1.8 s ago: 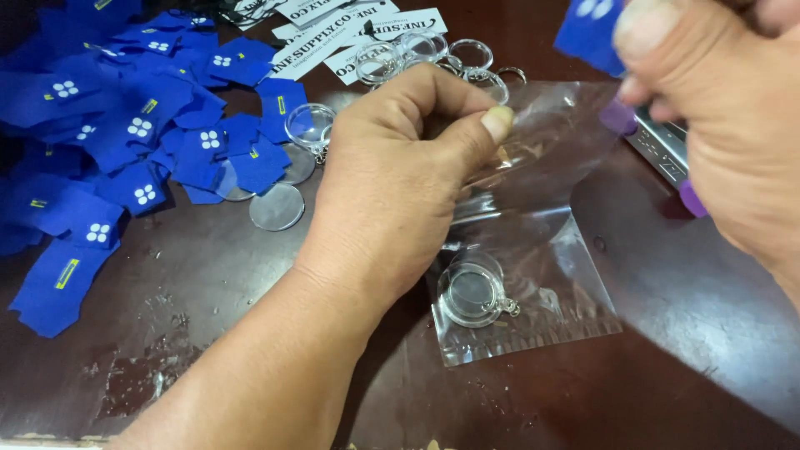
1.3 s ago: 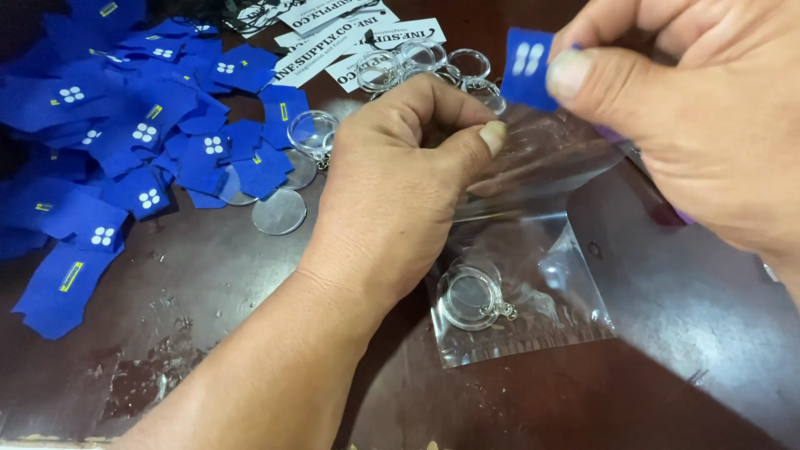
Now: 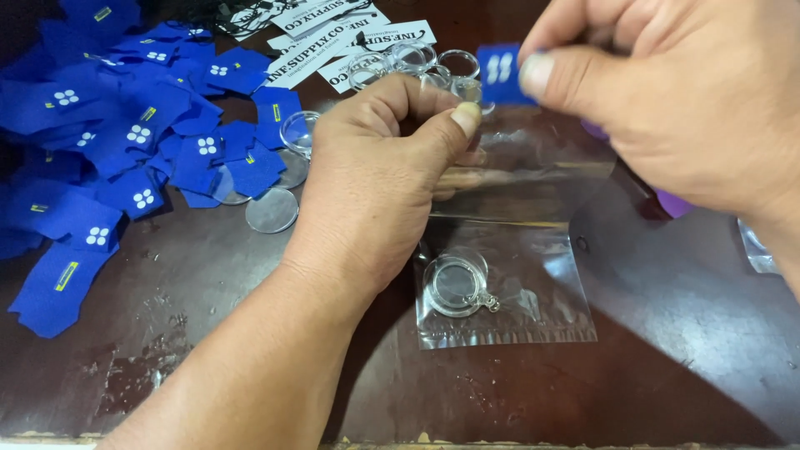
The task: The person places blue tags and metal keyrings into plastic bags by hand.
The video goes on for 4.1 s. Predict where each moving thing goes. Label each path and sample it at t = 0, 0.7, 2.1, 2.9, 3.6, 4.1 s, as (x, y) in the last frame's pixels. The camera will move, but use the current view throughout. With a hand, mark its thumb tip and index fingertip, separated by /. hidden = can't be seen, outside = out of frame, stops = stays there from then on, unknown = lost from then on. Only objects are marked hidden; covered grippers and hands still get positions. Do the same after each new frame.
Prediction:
small blue tag with white four-dot logo: (504, 74) (515, 91) (538, 43) (548, 36) (535, 71) (597, 38)
right hand: (526, 66)/(520, 72) (536, 79)/(537, 99) (557, 42)/(562, 51) (574, 35)/(579, 40) (556, 69)/(554, 67) (619, 42)/(620, 47)

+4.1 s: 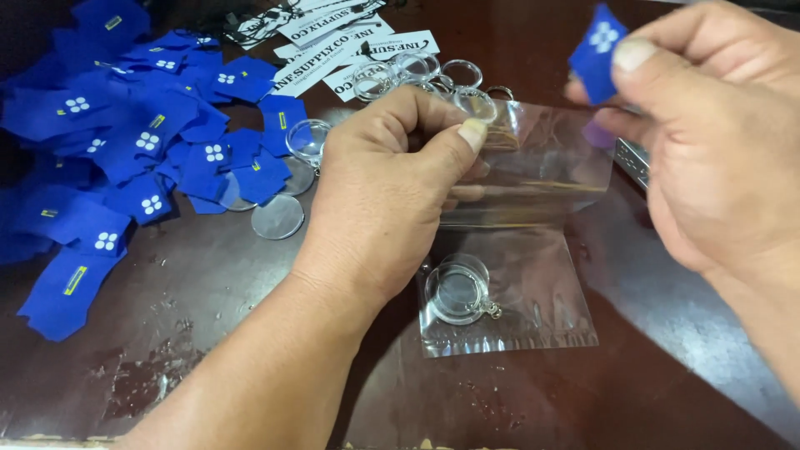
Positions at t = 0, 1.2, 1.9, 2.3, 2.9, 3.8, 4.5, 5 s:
small blue tag with white four-dot logo: (599, 53) (525, 181) (525, 181) (525, 181) (523, 186) (600, 150) (553, 67) (538, 75)
empty clear plastic bag: (525, 164) (525, 149) (521, 147) (529, 158) (515, 161) (514, 160) (524, 161) (524, 159)
left hand: (475, 128)/(471, 140) (462, 120)/(460, 136) (459, 114)/(459, 128) (458, 117)/(449, 140) (456, 127)/(449, 149) (464, 124)/(456, 145) (470, 127)/(459, 149) (469, 128)/(460, 151)
right hand: (620, 56)/(622, 60) (742, 122)/(704, 68) unknown

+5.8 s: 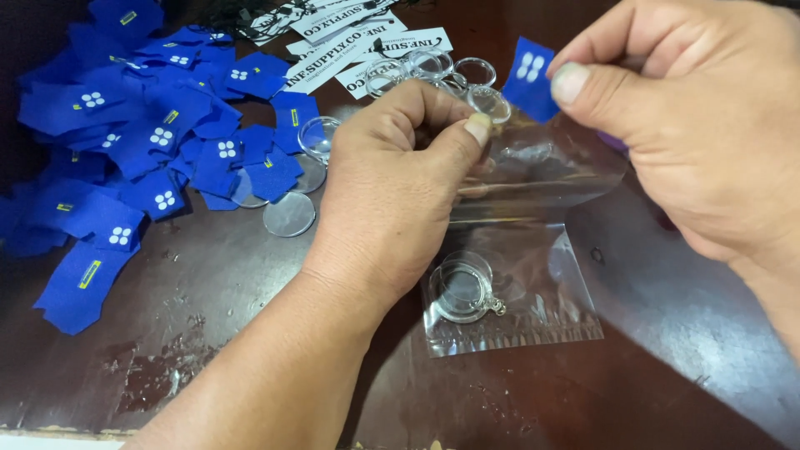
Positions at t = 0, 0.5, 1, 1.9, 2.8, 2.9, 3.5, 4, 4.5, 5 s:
small blue tag with white four-dot logo: (532, 79) (528, 83) (558, 48) (529, 120) (547, 65) (544, 65) (541, 61) (526, 98) (560, 44) (524, 108)
right hand: (548, 79)/(550, 78) (552, 77)/(551, 81) (573, 50)/(568, 58) (549, 108)/(546, 118) (562, 59)/(562, 72) (564, 53)/(562, 68) (560, 59)/(559, 65) (542, 90)/(543, 96) (583, 32)/(586, 44) (544, 96)/(540, 106)

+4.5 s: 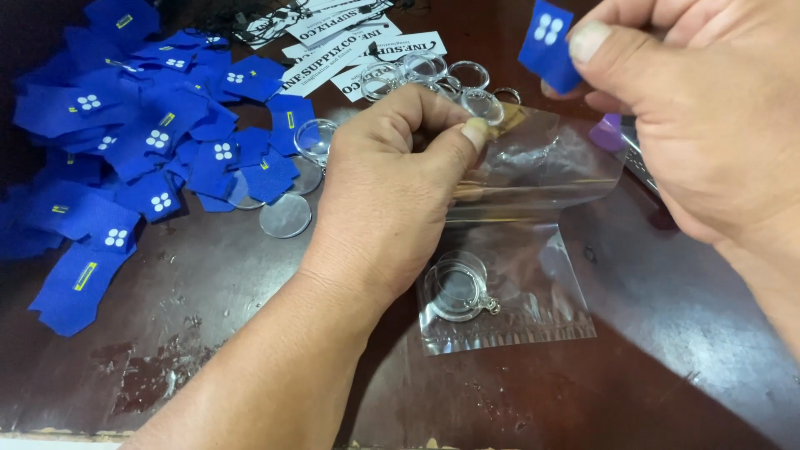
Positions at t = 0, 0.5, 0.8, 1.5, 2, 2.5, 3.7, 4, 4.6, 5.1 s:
small blue tag with white four-dot logo: (550, 45) (516, 108) (514, 125) (528, 67) (512, 83) (508, 74) (530, 58) (513, 98) (526, 64) (508, 123)
right hand: (573, 33)/(576, 45) (536, 96)/(532, 106) (530, 107)/(529, 120) (551, 56)/(549, 65) (534, 73)/(534, 77) (531, 64)/(531, 71) (552, 49)/(553, 60) (532, 82)/(534, 89) (546, 54)/(554, 57) (526, 107)/(525, 116)

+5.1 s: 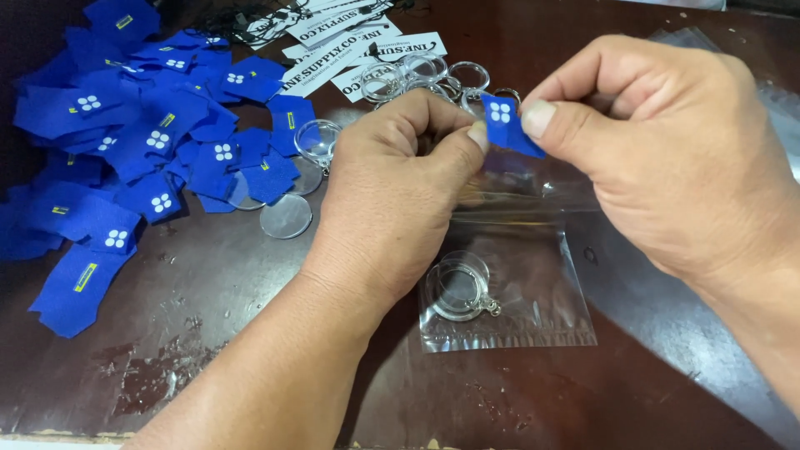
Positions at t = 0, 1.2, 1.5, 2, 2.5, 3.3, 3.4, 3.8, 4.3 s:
small blue tag with white four-dot logo: (508, 125) (520, 76) (508, 111) (511, 126) (505, 126) (534, 56) (524, 70) (530, 96) (519, 102)
right hand: (525, 109)/(525, 118) (548, 67)/(549, 84) (534, 108)/(534, 125) (527, 123)/(531, 141) (524, 133)/(526, 141) (544, 72)/(558, 66) (538, 88)/(549, 78) (547, 102)/(545, 108) (543, 100)/(538, 114)

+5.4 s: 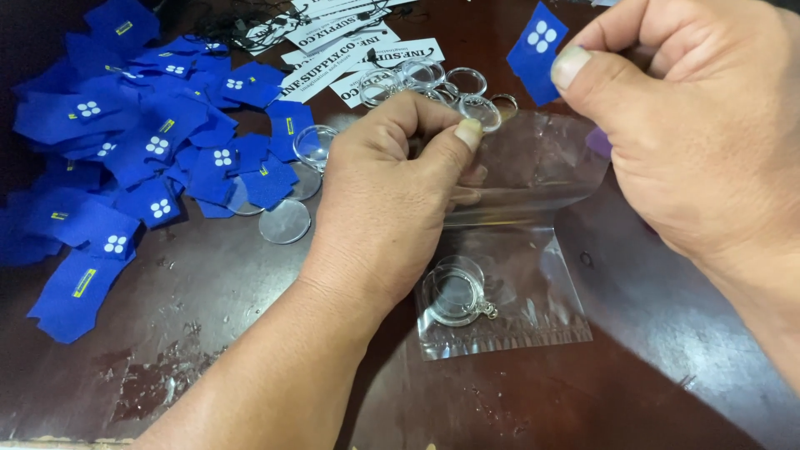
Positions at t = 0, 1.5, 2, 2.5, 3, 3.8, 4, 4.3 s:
small blue tag with white four-dot logo: (538, 53) (527, 85) (525, 86) (533, 91) (529, 98) (535, 77) (526, 93) (530, 82)
right hand: (562, 58)/(560, 81) (555, 87)/(550, 93) (550, 85)/(550, 105) (559, 95)/(554, 111) (560, 100)/(549, 126) (553, 86)/(550, 99) (545, 98)/(543, 118) (544, 89)/(541, 107)

